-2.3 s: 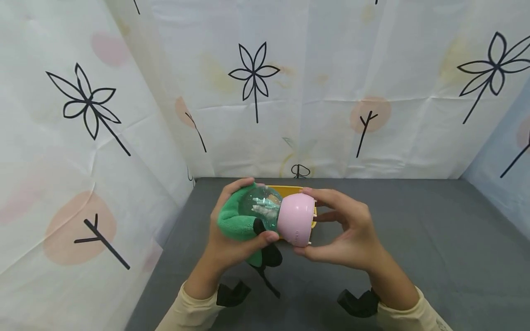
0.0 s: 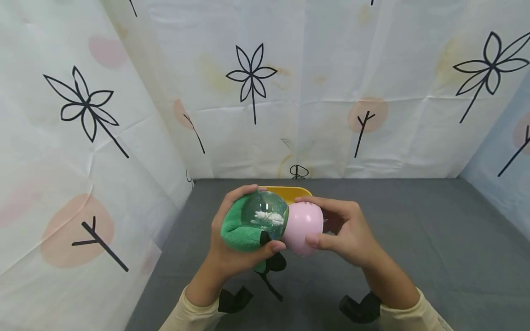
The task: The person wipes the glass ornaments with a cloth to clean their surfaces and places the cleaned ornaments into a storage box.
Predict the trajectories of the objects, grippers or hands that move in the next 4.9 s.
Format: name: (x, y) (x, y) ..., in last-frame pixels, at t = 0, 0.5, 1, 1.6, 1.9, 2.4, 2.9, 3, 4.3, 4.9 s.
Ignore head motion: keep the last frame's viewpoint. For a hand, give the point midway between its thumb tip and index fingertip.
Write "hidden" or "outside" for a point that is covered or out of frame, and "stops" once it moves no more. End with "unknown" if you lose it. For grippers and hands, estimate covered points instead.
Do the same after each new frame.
snow globe with pink base: (285, 221) (290, 228) (316, 201) (333, 213) (320, 213) (304, 223) (295, 223) (295, 224) (291, 216) (285, 216)
green cloth with black trim: (241, 234) (246, 235) (249, 227) (255, 230) (261, 239) (262, 241) (259, 239) (259, 239) (257, 234) (249, 231)
left hand: (269, 217) (268, 217) (263, 212) (269, 215) (280, 221) (280, 218) (276, 212) (275, 212) (270, 208) (261, 203)
right hand: (299, 221) (299, 227) (318, 205) (315, 212) (310, 214) (301, 223) (305, 224) (308, 225) (305, 208) (305, 210)

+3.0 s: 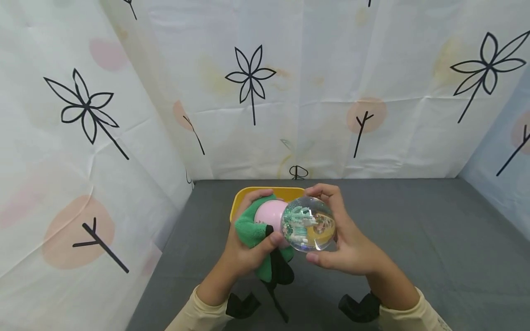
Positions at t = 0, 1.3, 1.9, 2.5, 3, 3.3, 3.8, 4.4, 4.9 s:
snow globe with pink base: (295, 223) (291, 216) (285, 216) (287, 219) (287, 216) (286, 216) (285, 218) stops
green cloth with black trim: (258, 239) (257, 234) (249, 231) (252, 230) (255, 229) (253, 229) (248, 231) stops
left hand: (275, 212) (269, 208) (261, 204) (266, 205) (269, 205) (266, 205) (260, 207) stops
right hand: (307, 225) (305, 208) (305, 210) (299, 220) (296, 210) (294, 214) (296, 222) (295, 226) (295, 227)

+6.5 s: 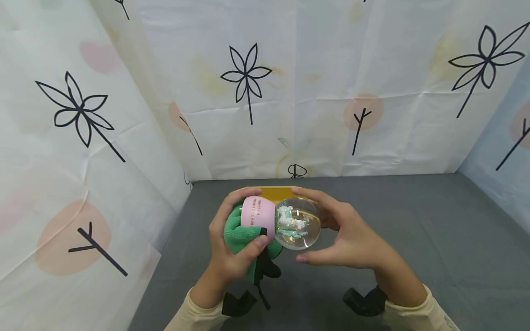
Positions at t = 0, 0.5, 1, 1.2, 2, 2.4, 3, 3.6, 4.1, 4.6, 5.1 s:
snow globe with pink base: (281, 222) (284, 224) (287, 219) (289, 214) (305, 193) (310, 184) (302, 182) (297, 186) (295, 193) (294, 194) hidden
green cloth with black trim: (243, 238) (245, 239) (250, 240) (255, 238) (250, 224) (248, 224) (247, 223) (250, 223) (261, 226) (273, 237) hidden
left hand: (259, 214) (261, 213) (266, 212) (267, 208) (258, 202) (258, 203) (257, 204) (260, 207) (276, 217) (287, 231) unknown
right hand: (294, 226) (293, 232) (298, 227) (301, 219) (319, 195) (322, 187) (310, 180) (301, 182) (296, 188) (294, 190) unknown

